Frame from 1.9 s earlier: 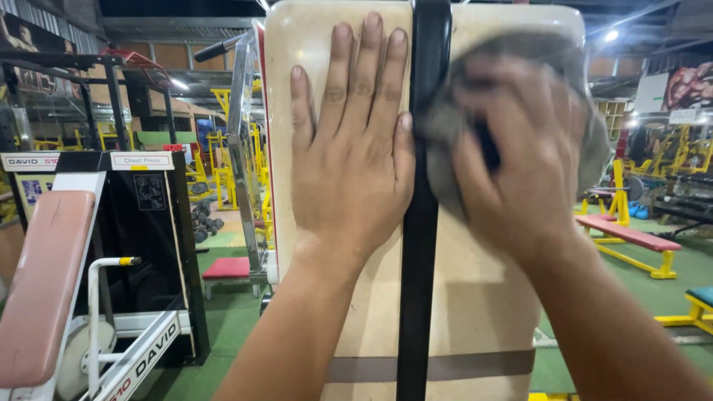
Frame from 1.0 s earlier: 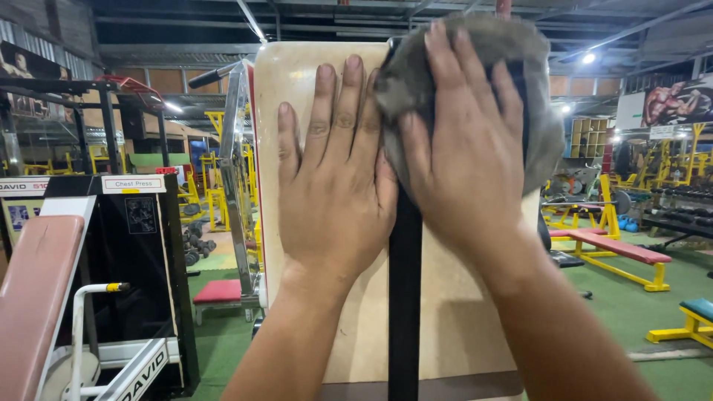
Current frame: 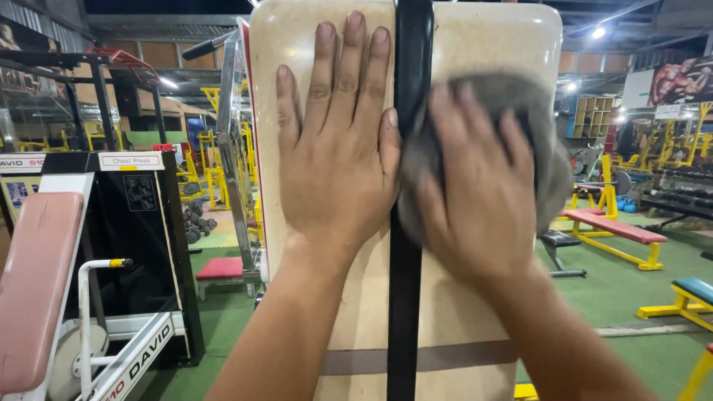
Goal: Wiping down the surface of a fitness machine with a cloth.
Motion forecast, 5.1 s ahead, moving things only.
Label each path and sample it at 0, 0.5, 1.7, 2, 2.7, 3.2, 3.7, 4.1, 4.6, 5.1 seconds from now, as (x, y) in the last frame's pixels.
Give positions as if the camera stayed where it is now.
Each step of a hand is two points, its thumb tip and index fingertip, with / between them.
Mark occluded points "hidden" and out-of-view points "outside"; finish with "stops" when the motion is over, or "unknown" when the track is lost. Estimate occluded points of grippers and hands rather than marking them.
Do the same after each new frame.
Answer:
grey cleaning cloth: (486, 156) (471, 76) (428, 152) (438, 289) (434, 375) (441, 276) (432, 369) (443, 279) (441, 371) (449, 385)
left hand: (389, 115)/(380, 33) (375, 138)/(368, 69) (334, 264)/(338, 214) (343, 264)/(348, 223) (358, 279)/(359, 236) (360, 290)/(361, 249) (358, 290)/(360, 249) (356, 298)/(364, 265) (339, 354)/(345, 305) (329, 356)/(329, 310)
right hand: (422, 175)/(443, 97) (401, 67)/(428, 9) (368, 163)/(383, 93) (377, 308)/(389, 244) (384, 395)/(402, 347) (385, 288)/(408, 235) (382, 373)/(401, 329) (391, 290)/(405, 242) (393, 376)/(407, 340) (406, 392)/(422, 353)

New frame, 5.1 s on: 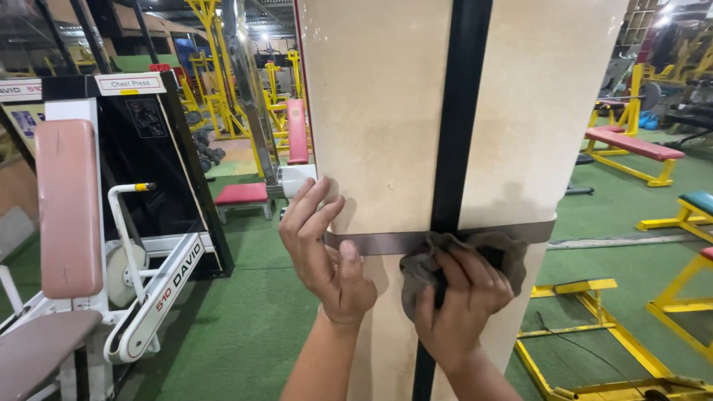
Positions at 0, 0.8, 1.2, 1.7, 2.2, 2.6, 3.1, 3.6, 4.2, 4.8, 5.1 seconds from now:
grey cleaning cloth: (462, 273) (457, 266) (436, 275) (432, 268) (432, 279) (398, 254) (409, 261) (467, 250) (443, 270) (445, 262) (512, 258)
left hand: (349, 241)/(347, 201) (329, 256)/(319, 210) (305, 267)/(298, 217) (332, 272)/(323, 223) (286, 269)/(287, 219) (298, 262)/(293, 208) (304, 270)/(303, 214) (322, 262)/(313, 214) (321, 268)/(309, 218) (357, 255)/(344, 222) (395, 238)/(385, 223)
right hand: (421, 281)/(437, 247) (415, 272)/(414, 238) (390, 286)/(387, 253) (382, 279)/(380, 248) (383, 289)/(379, 255) (355, 276)/(342, 246) (363, 280)/(354, 251) (409, 264)/(405, 236) (396, 287)/(395, 248) (403, 269)/(411, 243) (488, 263)/(499, 239)

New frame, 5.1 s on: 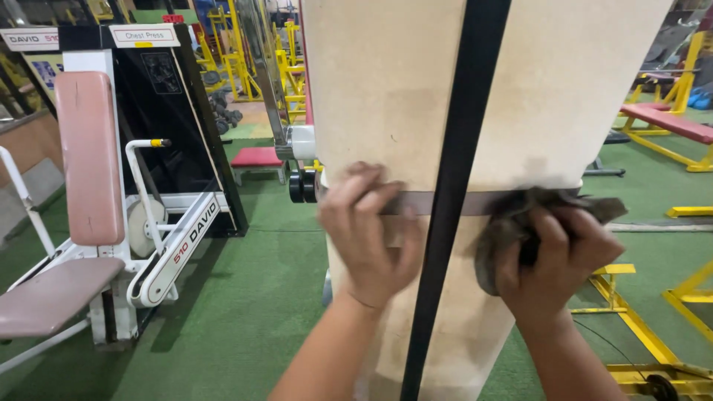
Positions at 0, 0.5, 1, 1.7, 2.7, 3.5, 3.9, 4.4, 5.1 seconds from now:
grey cleaning cloth: (543, 234) (541, 233) (567, 235) (541, 237) hidden (535, 52) outside (511, 138) outside
left hand: (416, 204)/(406, 186) (453, 225)/(445, 202) (452, 225)/(445, 204) (460, 241)/(460, 203) (448, 253)/(438, 207) (464, 260)/(438, 211) (453, 190)/(444, 142) (431, 148)/(412, 89) (425, 152)/(419, 86)
right hand: (515, 238)/(530, 212) (498, 236)/(512, 209) (510, 236)/(529, 216) (501, 238)/(516, 214) unknown

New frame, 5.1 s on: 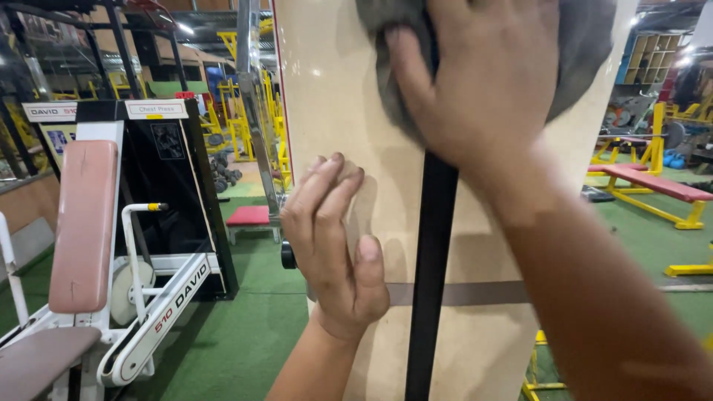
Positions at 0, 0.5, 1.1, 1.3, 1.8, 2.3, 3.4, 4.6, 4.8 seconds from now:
grey cleaning cloth: (485, 47) (445, 242) (455, 353) (446, 353) (436, 370) (431, 367) (435, 371) (428, 369) (425, 375)
left hand: (368, 238)/(364, 172) (386, 317)/(372, 257) (423, 386)/(411, 327) (421, 400)/(413, 347) (400, 390)/(413, 356) (398, 390)/(409, 352) (406, 398)/(409, 355) (407, 397)/(412, 352) outside/(413, 360)
right hand: (398, 37)/outside (378, 259)/(388, 197) (400, 379)/(398, 339) (408, 388)/(400, 347) (406, 385)/(406, 361) (406, 397)/(405, 362) (411, 399)/(406, 364) (409, 392)/(416, 344) (409, 398)/(415, 351)

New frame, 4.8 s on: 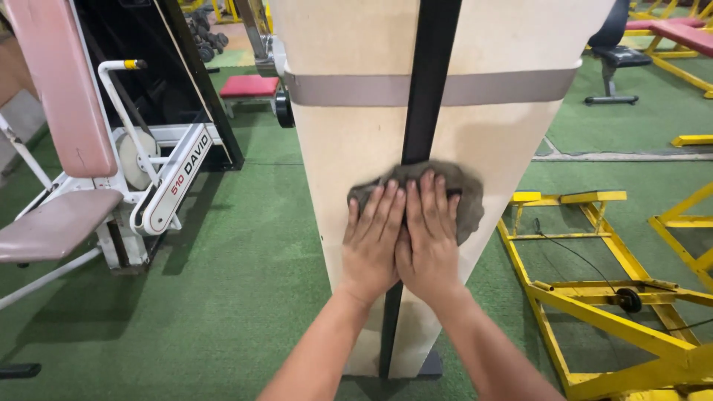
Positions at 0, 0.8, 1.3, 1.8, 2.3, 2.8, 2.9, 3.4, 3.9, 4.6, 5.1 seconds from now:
grey cleaning cloth: (417, 204) (413, 187) (423, 176) (417, 200) (419, 190) (426, 188) (430, 179) (415, 229) (427, 168) (433, 164) (416, 211)
left hand: (398, 227)/(405, 189) (393, 214)/(399, 170) (400, 208)/(406, 167) (396, 227)/(401, 186) (396, 219)/(403, 180) (398, 218)/(413, 176) (401, 209)/(416, 167) (393, 258)/(403, 224) (399, 202)/(411, 160) (407, 199)/(418, 152) (399, 239)/(408, 207)
right hand: (401, 225)/(408, 182) (393, 215)/(406, 166) (399, 209)/(420, 158) (394, 228)/(410, 181) (397, 219)/(411, 171) (400, 219)/(423, 168) (405, 210)/(427, 157) (397, 256)/(408, 212) (402, 202)/(423, 147) (407, 200)/(430, 142) (396, 240)/(411, 199)

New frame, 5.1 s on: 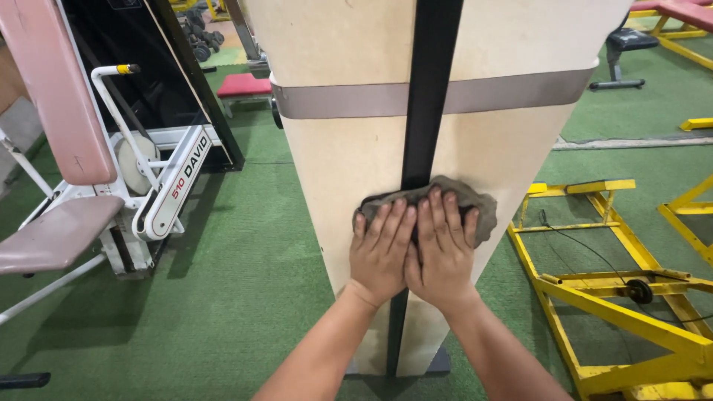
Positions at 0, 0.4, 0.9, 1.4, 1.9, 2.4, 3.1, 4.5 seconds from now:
grey cleaning cloth: (426, 212) (433, 209) (438, 211) (428, 211) (435, 212) (433, 214) (427, 257) (443, 182)
left hand: (408, 240)/(416, 208) (417, 235)/(421, 203) (418, 237)/(420, 205) (411, 242)/(413, 211) (415, 244)/(416, 212) (415, 242)/(417, 211) (409, 281)/(410, 250) (424, 214)/(420, 176)
right hand: (405, 242)/(420, 199) (413, 236)/(425, 195) (424, 237)/(425, 197) (415, 236)/(419, 199) (420, 239)/(422, 202) (416, 243)/(423, 203) (414, 282)/(417, 247) (420, 219)/(437, 167)

